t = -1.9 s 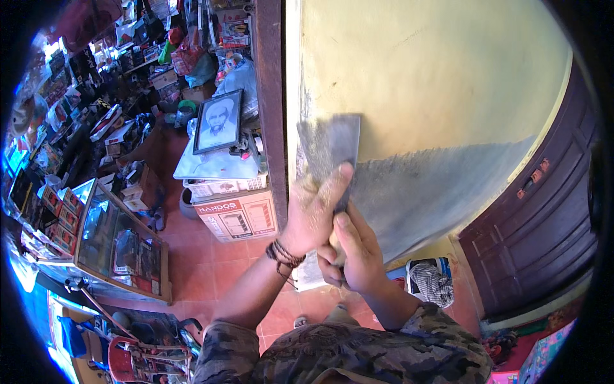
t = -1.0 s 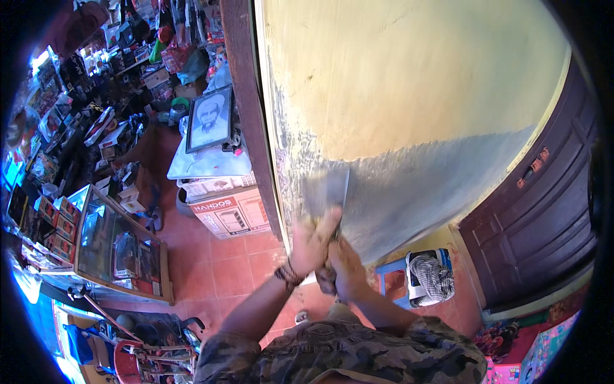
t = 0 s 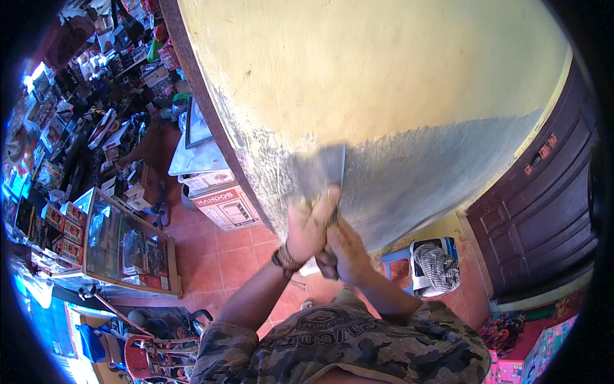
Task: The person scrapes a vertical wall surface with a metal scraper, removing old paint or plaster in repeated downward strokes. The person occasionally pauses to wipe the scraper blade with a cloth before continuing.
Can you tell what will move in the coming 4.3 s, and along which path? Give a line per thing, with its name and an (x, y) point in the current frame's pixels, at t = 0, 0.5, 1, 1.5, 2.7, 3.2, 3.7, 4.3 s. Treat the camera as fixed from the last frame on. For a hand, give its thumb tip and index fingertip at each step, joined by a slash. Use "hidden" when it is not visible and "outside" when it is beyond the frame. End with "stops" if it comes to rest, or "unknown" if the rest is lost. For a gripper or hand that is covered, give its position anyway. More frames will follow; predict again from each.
wide-bladed metal paint scraper: (321, 190) (322, 197) (309, 187) (311, 200) (324, 166) (336, 194) (343, 166) (351, 179)
left hand: (333, 193)/(335, 210) (323, 188)/(333, 202) (320, 186)/(330, 193) (320, 191)/(329, 207) (346, 180)/(350, 202) (339, 174)/(348, 193) (356, 179)/(361, 190) (368, 179)/(367, 190)
right hand: (332, 227)/(314, 220) (328, 232)/(319, 213) (324, 228)/(307, 211) (320, 229)/(311, 207) (339, 229)/(325, 203) (349, 218)/(335, 201) (356, 221)/(336, 208) (364, 217)/(342, 215)

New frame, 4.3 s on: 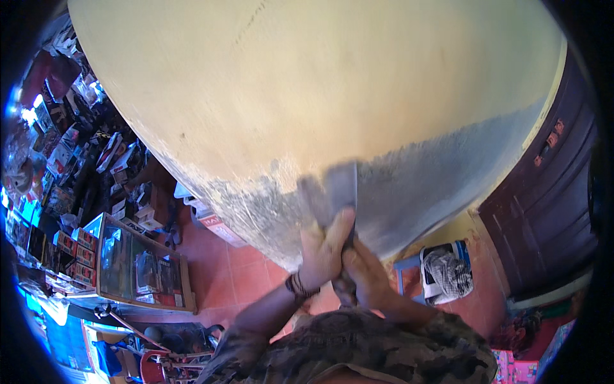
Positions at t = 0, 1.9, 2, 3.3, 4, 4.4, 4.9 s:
wide-bladed metal paint scraper: (332, 208) (328, 220) (328, 214) (373, 263) (373, 257) (347, 246) (289, 211)
left hand: (348, 209)/(350, 218) (341, 213)/(350, 223) (341, 212)/(350, 221) (323, 264)/(316, 246) (288, 217)/(251, 186) (293, 259)/(282, 232) (317, 283)/(306, 246)
right hand: (346, 247)/(327, 243) (339, 259)/(328, 232) (339, 260)/(328, 232) (378, 287)/(379, 273) (383, 295)/(376, 270) (354, 294)/(345, 259) (299, 289)/(289, 256)

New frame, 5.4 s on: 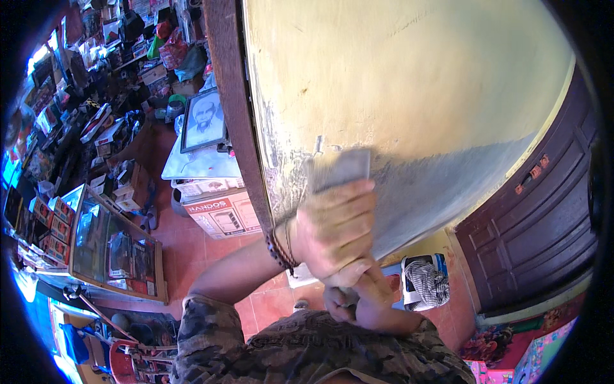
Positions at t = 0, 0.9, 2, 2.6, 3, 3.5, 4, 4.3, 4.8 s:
wide-bladed metal paint scraper: (343, 197) (349, 181) (337, 177) (334, 164) (326, 158) (326, 155) (318, 152) (318, 127) (315, 159)
left hand: (373, 261)/(359, 230) (371, 255)/(362, 229) (366, 253)/(356, 224) (335, 260)/(346, 223) (352, 250)/(343, 216) (332, 242)/(344, 207) (348, 236)/(336, 202) (348, 232)/(340, 197) (341, 242)/(333, 210)
right hand: (358, 263)/(330, 256) (364, 258)/(334, 259) (345, 264)/(323, 268) (343, 261)/(311, 251) (339, 253)/(304, 240) (337, 248)/(304, 232) (320, 241)/(293, 247) (325, 239)/(293, 230) (311, 247)/(294, 228)

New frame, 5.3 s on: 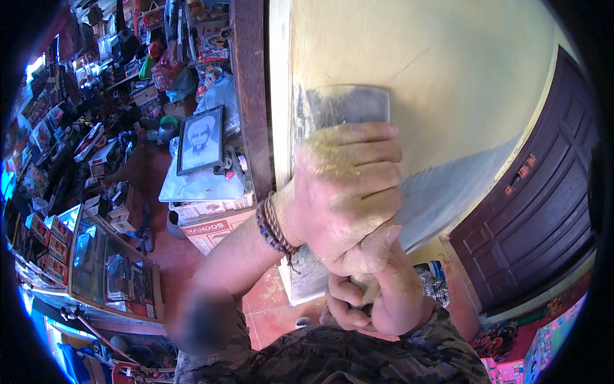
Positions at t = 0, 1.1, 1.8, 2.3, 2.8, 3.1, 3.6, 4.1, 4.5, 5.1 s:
wide-bladed metal paint scraper: (352, 152) (346, 141) (344, 133) (342, 159) (345, 134) (336, 133) (342, 136) (361, 173) (359, 164) (352, 175)
left hand: (370, 243)/(361, 219) (371, 232)/(364, 204) (382, 218)/(373, 191) (378, 222)/(370, 201) (384, 202)/(365, 184) (365, 212)/(351, 192) (375, 202)/(358, 180) (368, 239)/(361, 221) (366, 246)/(364, 227) (374, 245)/(367, 222)
right hand: (350, 249)/(321, 256) (364, 237)/(329, 240) (367, 228)/(333, 229) (351, 236)/(322, 230) (360, 221)/(319, 210) (355, 232)/(317, 197) (355, 217)/(319, 192) (376, 250)/(349, 270) (360, 254)/(341, 268) (358, 254)/(338, 261)

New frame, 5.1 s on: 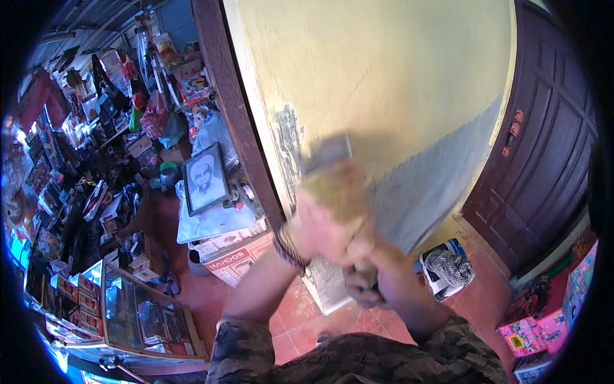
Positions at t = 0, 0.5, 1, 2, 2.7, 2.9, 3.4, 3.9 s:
wide-bladed metal paint scraper: (336, 183) (336, 167) (335, 159) (330, 166) (335, 147) (331, 89) (323, 155) (317, 86)
left hand: (366, 234)/(357, 217) (371, 220)/(358, 200) (374, 204)/(355, 184) (371, 211)/(361, 185) (375, 187)/(358, 162) (383, 165)/(368, 141) (371, 190)/(361, 165) (361, 189)/(354, 161)
right hand: (355, 244)/(342, 254) (360, 228)/(349, 233) (353, 205)/(342, 233) (362, 205)/(336, 225) (366, 185)/(341, 196) (379, 158)/(351, 190) (343, 200)/(327, 213) (341, 198)/(322, 205)

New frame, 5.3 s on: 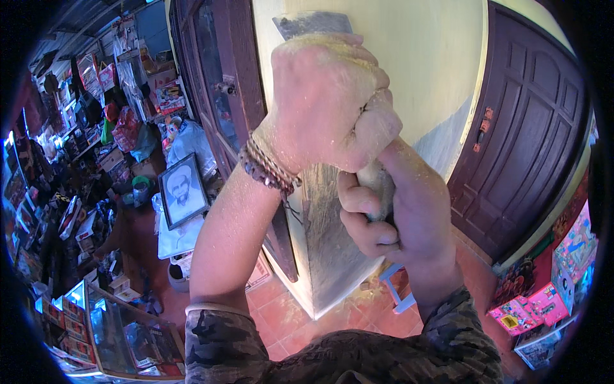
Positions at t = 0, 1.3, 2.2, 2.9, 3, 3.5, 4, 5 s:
wide-bladed metal paint scraper: (329, 69) (337, 195) (355, 179) (355, 130) (357, 87) (356, 151) (354, 83) (349, 107)
left hand: (373, 160)/(369, 129) (362, 233)/(358, 217) (398, 218)/(378, 202) (390, 173)/(373, 159) (391, 158)/(374, 143) (396, 176)/(382, 155) (401, 138)/(368, 125) (386, 137)/(359, 123)
right hand: (376, 160)/(352, 192) (355, 256)/(348, 257) (376, 214)/(364, 237) (384, 177)/(368, 205) (397, 155)/(377, 190) (377, 174)/(360, 205) (395, 144)/(367, 177) (395, 140)/(365, 175)

